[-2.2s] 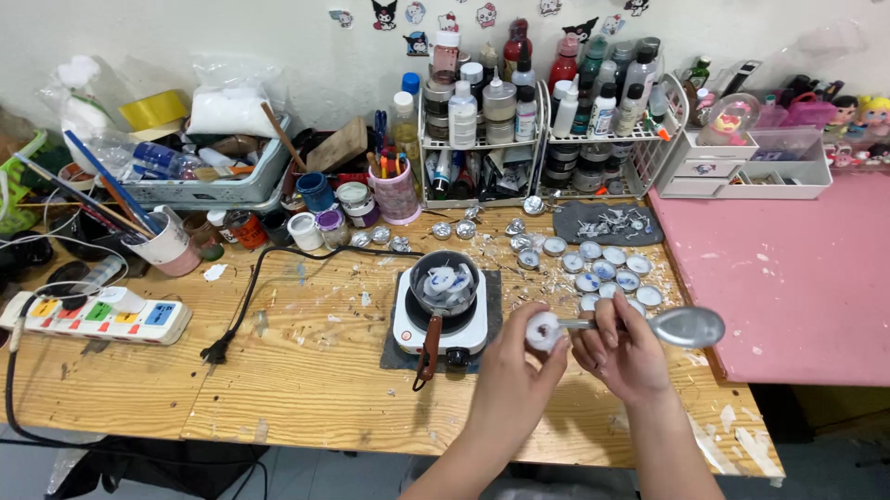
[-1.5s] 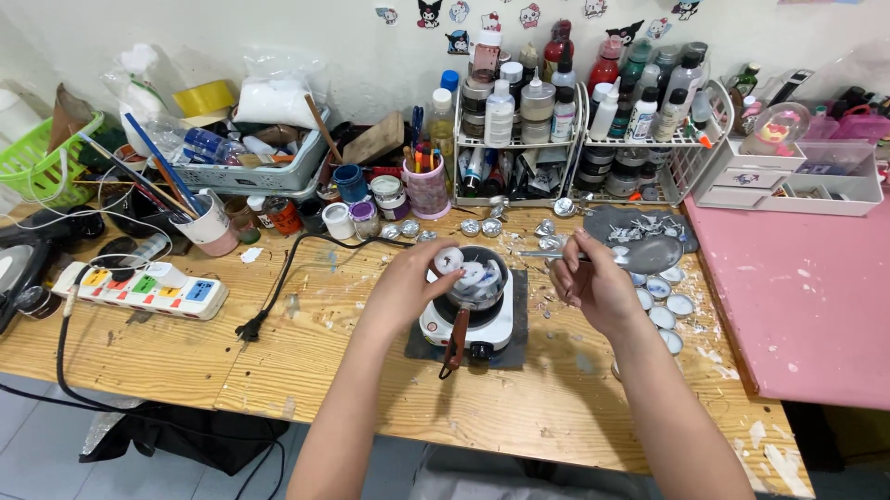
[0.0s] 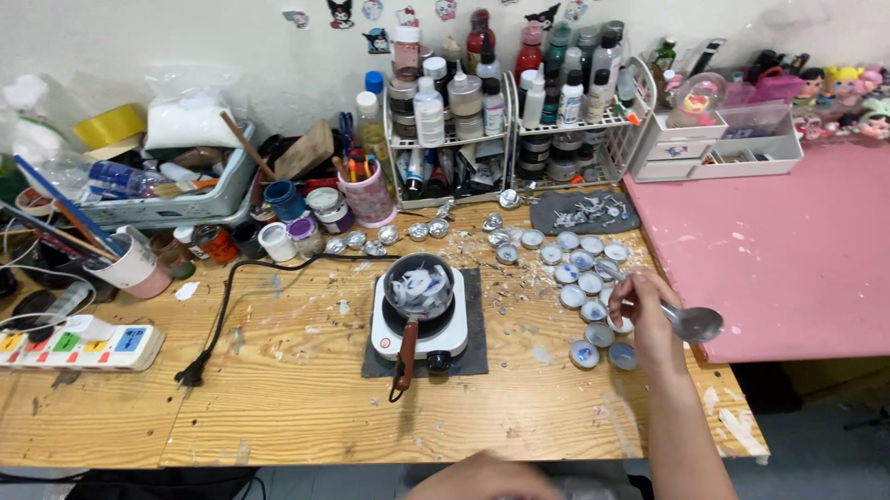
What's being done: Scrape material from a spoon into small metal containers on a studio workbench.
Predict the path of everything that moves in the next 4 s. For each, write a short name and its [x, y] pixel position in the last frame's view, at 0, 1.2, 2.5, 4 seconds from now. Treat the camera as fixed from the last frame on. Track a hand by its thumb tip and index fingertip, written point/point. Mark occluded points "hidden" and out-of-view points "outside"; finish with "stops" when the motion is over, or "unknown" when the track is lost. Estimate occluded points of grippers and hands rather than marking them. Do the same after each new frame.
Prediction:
metal spoon: [665, 308] [581, 295] [624, 297] [594, 295]
tealight tin with blue-white wax: [565, 274] [569, 279] [536, 272] [536, 276]
left hand: [530, 494]/[550, 484] [554, 297]/[553, 279] [521, 261]/[552, 264] [516, 258]/[546, 257]
right hand: [639, 273]/[625, 296] [562, 287]/[584, 274] [624, 274]/[602, 262] [579, 289]/[577, 284]

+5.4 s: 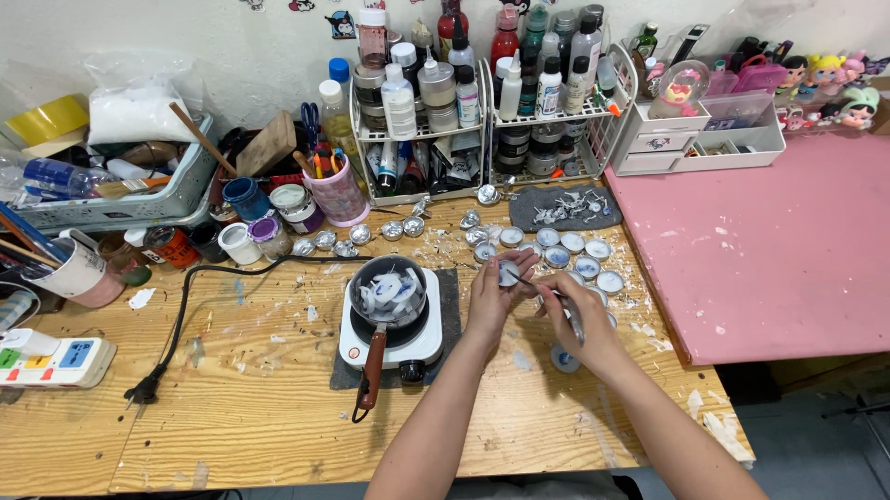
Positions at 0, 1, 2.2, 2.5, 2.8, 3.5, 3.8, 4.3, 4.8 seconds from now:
metal spoon: [559, 300] [580, 285] [573, 288] [585, 279] [587, 281] [560, 317] [568, 304] stops
left hand: [489, 255]/[517, 253] [491, 254]/[523, 267] [498, 260]/[523, 259] [493, 258]/[522, 261] [490, 254]/[525, 260] [500, 260]/[524, 261] [493, 257]/[518, 262] [492, 261]/[516, 266] [491, 261]/[516, 273]
right hand: [543, 293]/[538, 285] [566, 272]/[559, 283] [547, 278]/[542, 282] [561, 265]/[553, 277] [565, 265]/[550, 269] [542, 293]/[538, 285] [549, 292]/[547, 282] [545, 292]/[538, 282] [535, 294]/[530, 286]

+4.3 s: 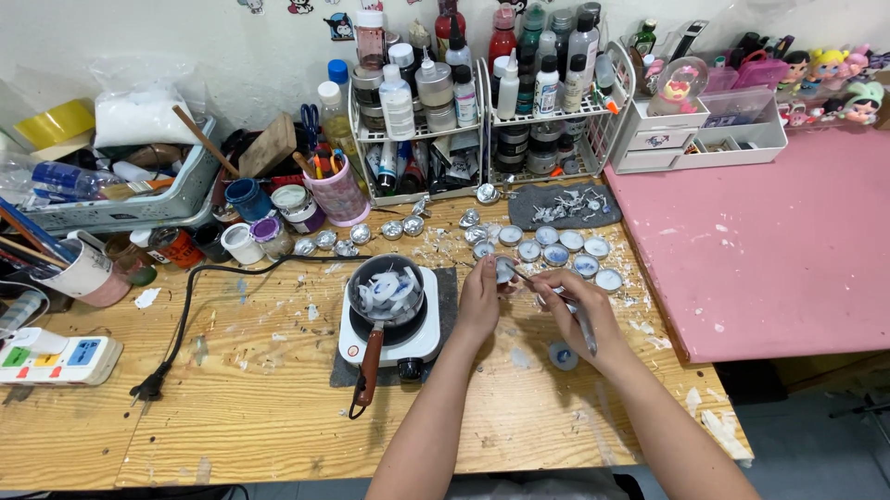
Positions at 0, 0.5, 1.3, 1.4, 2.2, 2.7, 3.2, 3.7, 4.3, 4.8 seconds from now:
metal spoon: [563, 301] [558, 302] [580, 283] [580, 283] [580, 292] [539, 345] [565, 309] [573, 304] [583, 285] [590, 286]
left hand: [489, 259]/[514, 263] [489, 258]/[514, 271] [488, 257]/[516, 268] [487, 256]/[515, 270] [492, 255]/[520, 268] [495, 259]/[519, 268] [487, 254]/[522, 265] [489, 259]/[520, 273] [488, 259]/[520, 274] [497, 261]/[529, 276]
right hand: [541, 289]/[534, 279] [531, 291]/[526, 283] [553, 268]/[542, 275] [552, 268]/[544, 276] [546, 276]/[540, 286] [520, 314]/[517, 296] [541, 294]/[537, 285] [538, 293]/[532, 287] [552, 271]/[547, 282] [552, 276]/[548, 281]

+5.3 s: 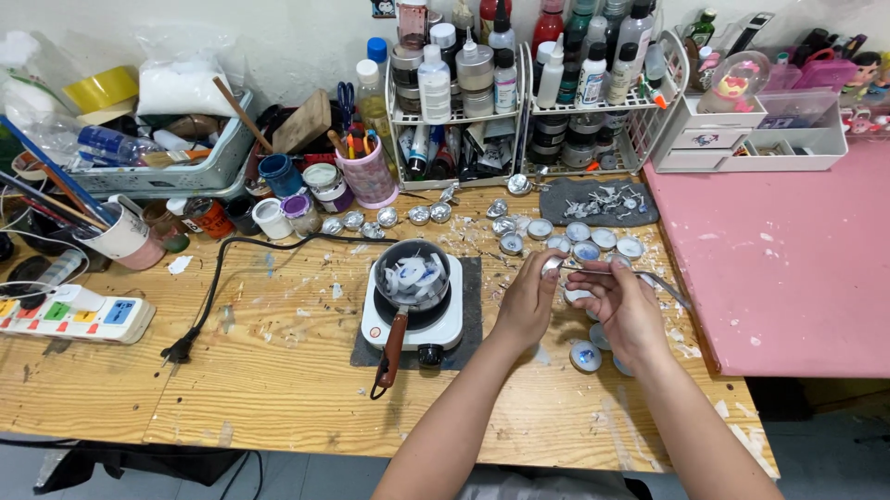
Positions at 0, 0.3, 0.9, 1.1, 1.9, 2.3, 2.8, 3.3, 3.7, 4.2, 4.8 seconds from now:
metal spoon: [623, 275] [629, 281] [625, 286] [623, 287] [594, 298] [592, 289] [605, 287] [595, 314] [612, 307] [593, 304] [596, 293]
tealight tin with blue-white wax: [552, 267] [551, 273] [550, 281] [543, 276] [545, 260] [540, 260] [537, 266] [538, 265] [538, 271] [530, 269] [530, 273]
left hand: [553, 268]/[561, 254] [550, 270]/[559, 262] [543, 268]/[556, 277] [530, 260]/[554, 276] [531, 254]/[553, 240] [528, 256]/[554, 253] [523, 256]/[551, 260] [524, 250]/[557, 251] [526, 252]/[557, 260] [511, 249]/[540, 248] [516, 254]/[546, 258]
right hand: [619, 260]/[585, 266] [617, 264]/[586, 272] [593, 276]/[575, 282] [587, 284]/[573, 279] [582, 287]/[572, 279] [574, 275]/[562, 270] [594, 266]/[568, 272] [570, 294]/[562, 283] [587, 290]/[574, 275] [569, 292]/[558, 285] [569, 278]/[555, 280]

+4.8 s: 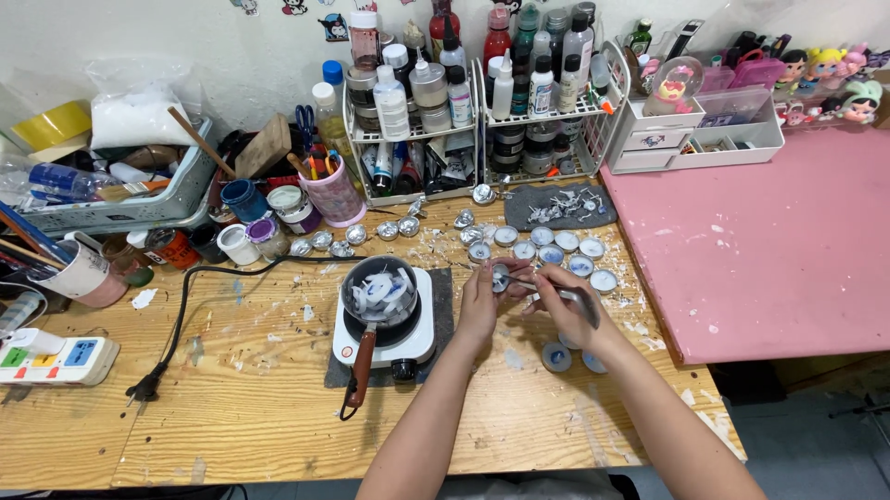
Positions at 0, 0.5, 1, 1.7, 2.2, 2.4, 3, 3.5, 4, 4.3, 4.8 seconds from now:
metal spoon: [562, 293] [575, 284] [559, 302] [569, 294] [578, 286] [578, 285] [575, 291] [565, 303] [577, 296] [569, 297] [569, 300]
right hand: [535, 280]/[522, 283] [557, 269]/[530, 273] [534, 290]/[528, 283] [546, 282]/[537, 289] [560, 270]/[540, 276] [557, 269]/[530, 280] [559, 274]/[547, 284] [543, 293]/[534, 292] [562, 278]/[547, 282] [550, 284]/[546, 283] [547, 287]/[541, 284]

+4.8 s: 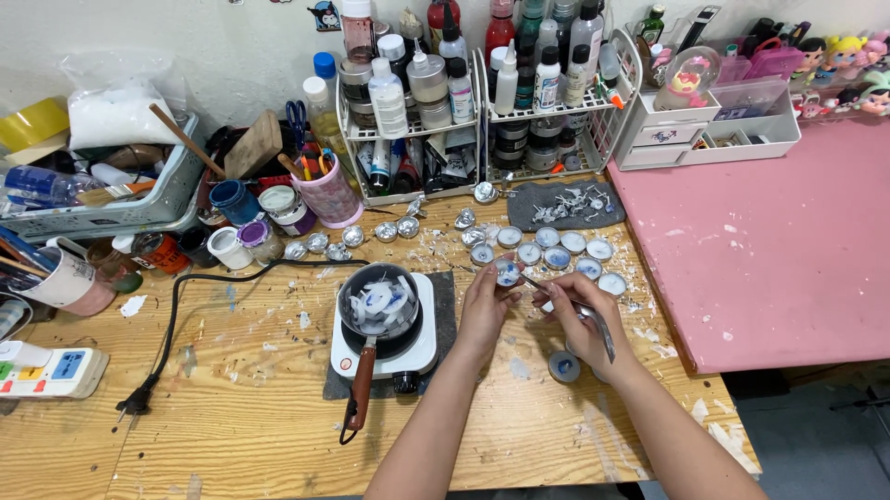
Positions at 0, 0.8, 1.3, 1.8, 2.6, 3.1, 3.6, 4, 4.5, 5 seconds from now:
metal spoon: [573, 304] [573, 306] [569, 306] [584, 292] [561, 300] [567, 300] [582, 290] [579, 291] [589, 288] [564, 302]
right hand: [551, 291]/[544, 287] [546, 292]/[541, 291] [541, 290]/[534, 293] [557, 274]/[545, 282] [545, 291]/[545, 293] [542, 287]/[541, 294] [559, 276]/[546, 279] [555, 276]/[542, 279] [568, 270]/[565, 280] [545, 290]/[545, 294]

